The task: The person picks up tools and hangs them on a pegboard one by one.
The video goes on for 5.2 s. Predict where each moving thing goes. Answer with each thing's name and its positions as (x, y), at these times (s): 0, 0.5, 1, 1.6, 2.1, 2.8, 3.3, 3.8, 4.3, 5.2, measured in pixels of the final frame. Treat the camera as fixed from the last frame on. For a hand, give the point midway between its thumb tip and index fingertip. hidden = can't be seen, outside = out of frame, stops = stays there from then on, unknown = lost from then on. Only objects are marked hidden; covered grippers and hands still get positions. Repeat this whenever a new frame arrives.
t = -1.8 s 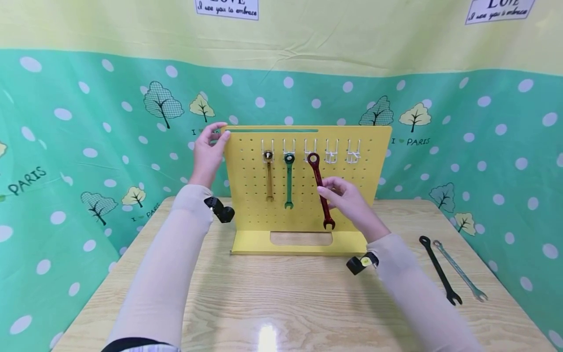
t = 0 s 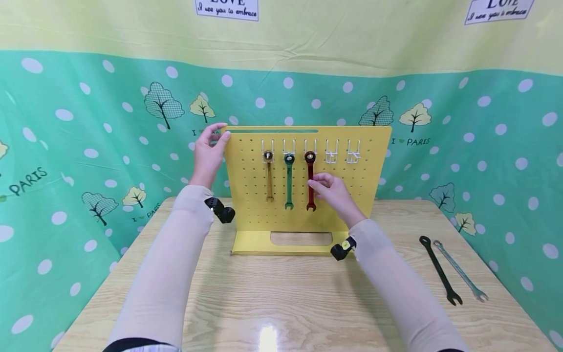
right hand: (306, 180) (309, 181) (312, 186) (331, 200) (364, 218) (416, 241) (436, 250) (439, 256) (435, 261) (433, 263)

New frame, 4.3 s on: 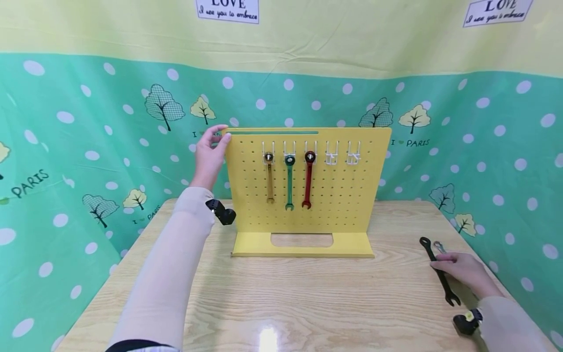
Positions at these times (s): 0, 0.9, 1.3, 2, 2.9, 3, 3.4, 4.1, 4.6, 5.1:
black wrench: (439, 271) (438, 271) (436, 269) (435, 269) (422, 261) (420, 258) (407, 248) (382, 227) (363, 210) (350, 199)
right hand: (435, 261) (433, 263) (431, 262) (430, 258) (418, 249) (415, 247) (401, 237) (376, 217) (359, 201) (346, 189)

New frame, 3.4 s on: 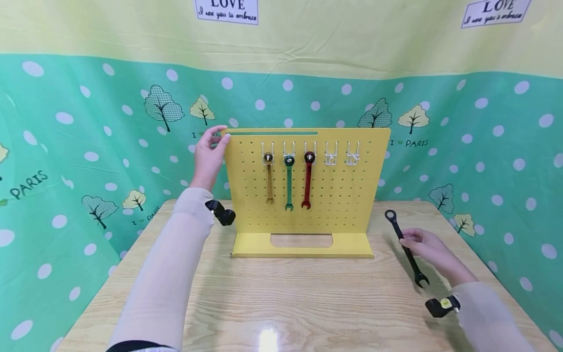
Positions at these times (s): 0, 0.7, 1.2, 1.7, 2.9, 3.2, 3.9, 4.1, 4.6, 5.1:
black wrench: (406, 248) (381, 227) (362, 210) (350, 199) (337, 194) (334, 189) (330, 185) stops
right hand: (400, 237) (376, 217) (358, 201) (345, 190) (333, 186) (331, 184) (328, 183) (328, 183) (332, 187) (341, 195)

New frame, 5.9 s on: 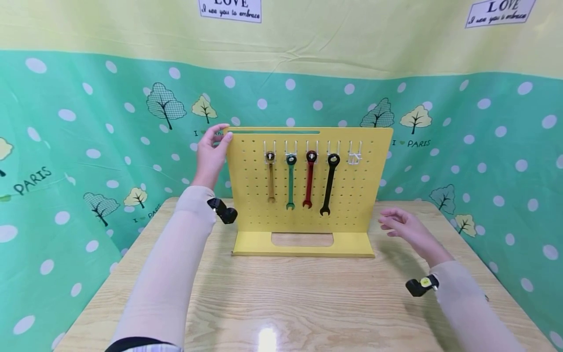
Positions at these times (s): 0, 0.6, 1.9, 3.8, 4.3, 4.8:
right hand: (380, 217) (419, 236) unknown

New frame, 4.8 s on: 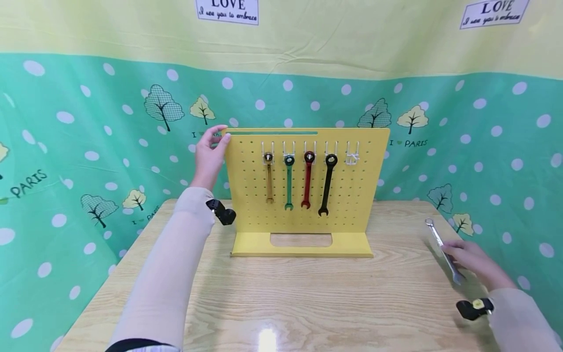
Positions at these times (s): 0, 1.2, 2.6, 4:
silver wrench: hidden (396, 210) (360, 190) (350, 183)

